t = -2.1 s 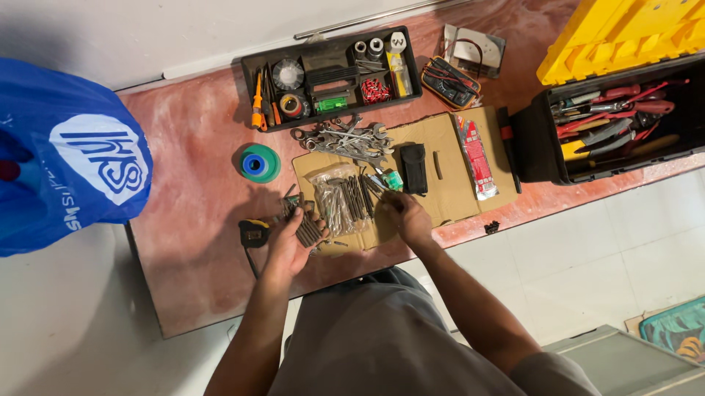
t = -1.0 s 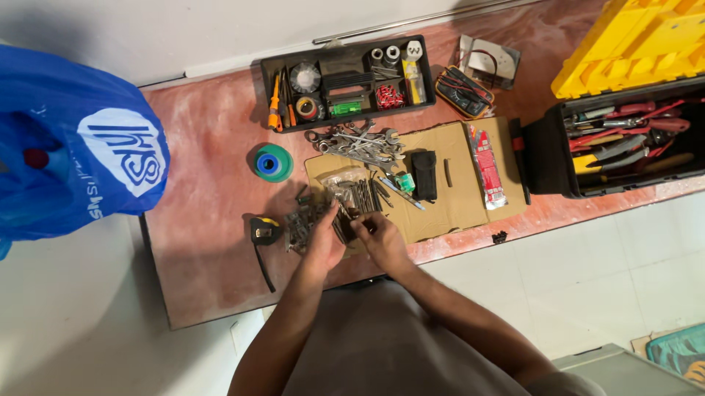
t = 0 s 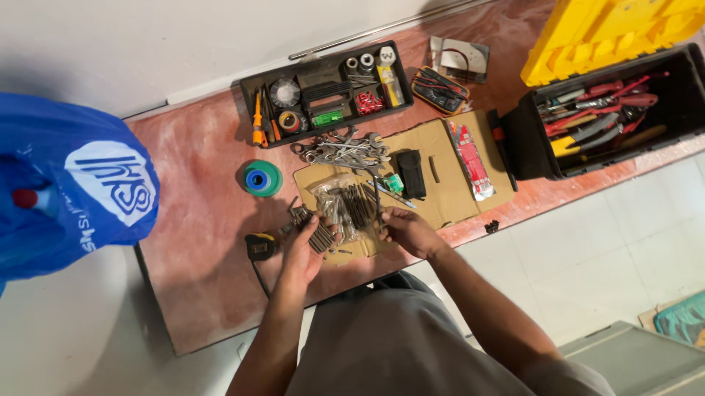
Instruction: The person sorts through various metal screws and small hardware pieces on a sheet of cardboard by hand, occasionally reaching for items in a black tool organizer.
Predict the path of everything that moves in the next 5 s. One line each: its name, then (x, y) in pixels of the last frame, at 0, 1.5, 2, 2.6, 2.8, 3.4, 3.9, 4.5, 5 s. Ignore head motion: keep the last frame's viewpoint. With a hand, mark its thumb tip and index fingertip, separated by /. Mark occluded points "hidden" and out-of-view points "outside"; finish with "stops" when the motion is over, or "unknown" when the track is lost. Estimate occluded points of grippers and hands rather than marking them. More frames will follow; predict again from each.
bunch of metal drill bits: (317, 234) (376, 213) (349, 226) (319, 239) (318, 233) (313, 243) (302, 250) (317, 238) (304, 262)
curved dark metal strip: (378, 205) hidden (483, 152) stops
small thin metal bit: hidden hidden hidden hidden (391, 207) (367, 201) (381, 180) (416, 111) hidden
left hand: (314, 219)/(320, 216) (366, 198)/(375, 193) (339, 209)/(349, 205) (310, 222)/(320, 219) (308, 219)/(317, 215) (304, 224)/(310, 224) (294, 229)/(296, 231) (319, 214)/(321, 224) (299, 238)/(299, 249)
right hand: (386, 215)/(379, 216) (484, 185)/(490, 180) (408, 205)/(410, 188) (386, 202)/(390, 198) (394, 204)/(394, 206) (373, 196)/(367, 194) (380, 190)/(381, 189) (413, 120)/(417, 118) (396, 90)/(399, 87)

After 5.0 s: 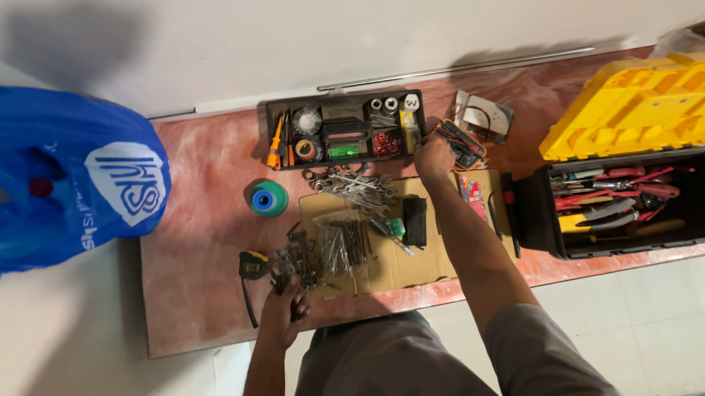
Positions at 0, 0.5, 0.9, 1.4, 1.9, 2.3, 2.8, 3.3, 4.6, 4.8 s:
bunch of metal drill bits: (295, 303) (297, 290) (308, 280) (309, 285) (319, 273) (311, 275) (303, 282) (314, 275) (304, 278) (305, 278)
left hand: (295, 278)/(293, 288) (302, 268)/(302, 272) (306, 263)/(312, 261) (305, 266)/(315, 262) (293, 251)/(324, 251) (287, 258)/(317, 258) (288, 263)/(306, 264) (297, 256)/(318, 256) (311, 269)/(315, 261) (306, 270)/(316, 260)
right hand: (418, 146)/(422, 143) (414, 172)/(415, 167) (362, 265)/(368, 258) (364, 244)/(373, 240) (343, 275)/(345, 274) (355, 265)/(357, 262) (360, 252)/(367, 248) (357, 258)/(363, 258) (359, 250)/(366, 245) (359, 250)/(368, 244)

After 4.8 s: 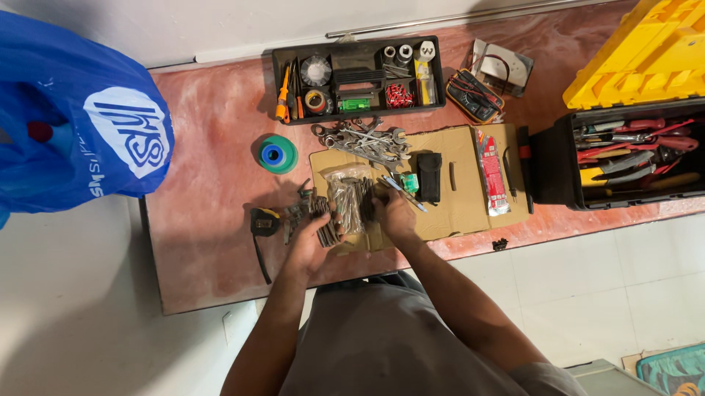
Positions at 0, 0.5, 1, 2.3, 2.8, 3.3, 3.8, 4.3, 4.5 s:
bunch of metal drill bits: (324, 224) (325, 224) (338, 220) (319, 223) (327, 222) (335, 218) (332, 219) (335, 220) (337, 222)
left hand: (325, 215)/(333, 207) (332, 214)/(340, 208) (320, 201)/(342, 201) (313, 207)/(325, 204) (314, 204)/(332, 201) (320, 199)/(339, 200) (319, 199)/(339, 199) (316, 195)/(347, 200) (321, 200)/(345, 205)
right hand: (375, 201)/(383, 195) (376, 200)/(382, 205) (359, 216)/(361, 212) (369, 202)/(378, 197) (373, 202)/(377, 195) (372, 213)/(378, 187) (377, 206)/(384, 202) (358, 224)/(355, 216) (370, 211)/(370, 207)

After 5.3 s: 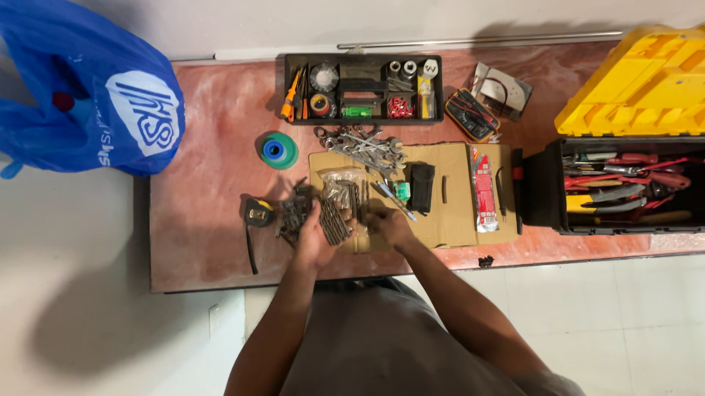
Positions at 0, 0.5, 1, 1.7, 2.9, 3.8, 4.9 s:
bunch of metal drill bits: (334, 222) (336, 214) (317, 213) (309, 211) (328, 205) (304, 215) (255, 215)
L-shaped hex key: hidden hidden hidden hidden hidden (354, 226) (350, 206)
left hand: (313, 203)/(337, 204) (308, 193)/(346, 198) (292, 193)/(324, 195) (284, 193)/(318, 194) (294, 184)/(338, 189) (287, 201)/(311, 198) (226, 201)/(254, 195)
right hand: (367, 218)/(368, 218) (362, 226)/(365, 225) (360, 218)/(368, 214) (359, 215)/(369, 209) (343, 212)/(344, 211) (350, 207)/(364, 201) (355, 219)/(351, 214)

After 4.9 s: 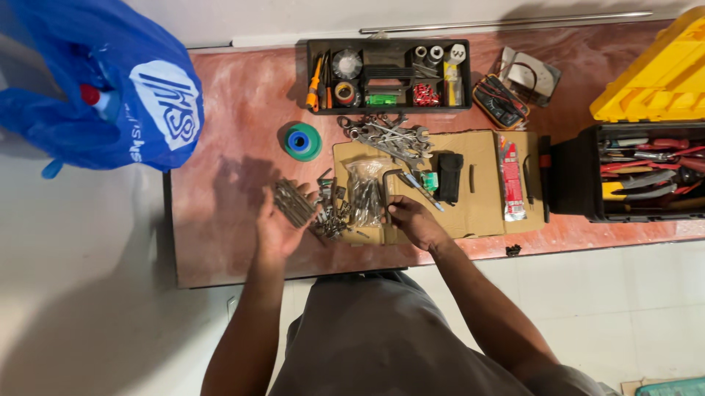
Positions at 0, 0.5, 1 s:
bunch of metal drill bits: (293, 204) (279, 214) (293, 215)
L-shaped hex key: (386, 194) (364, 190) (349, 170)
left hand: (265, 189)/(292, 183) (252, 199)/(281, 195) (271, 200)/(299, 197)
right hand: (391, 207)/(386, 203) (367, 210)/(364, 197) (343, 187)/(348, 178)

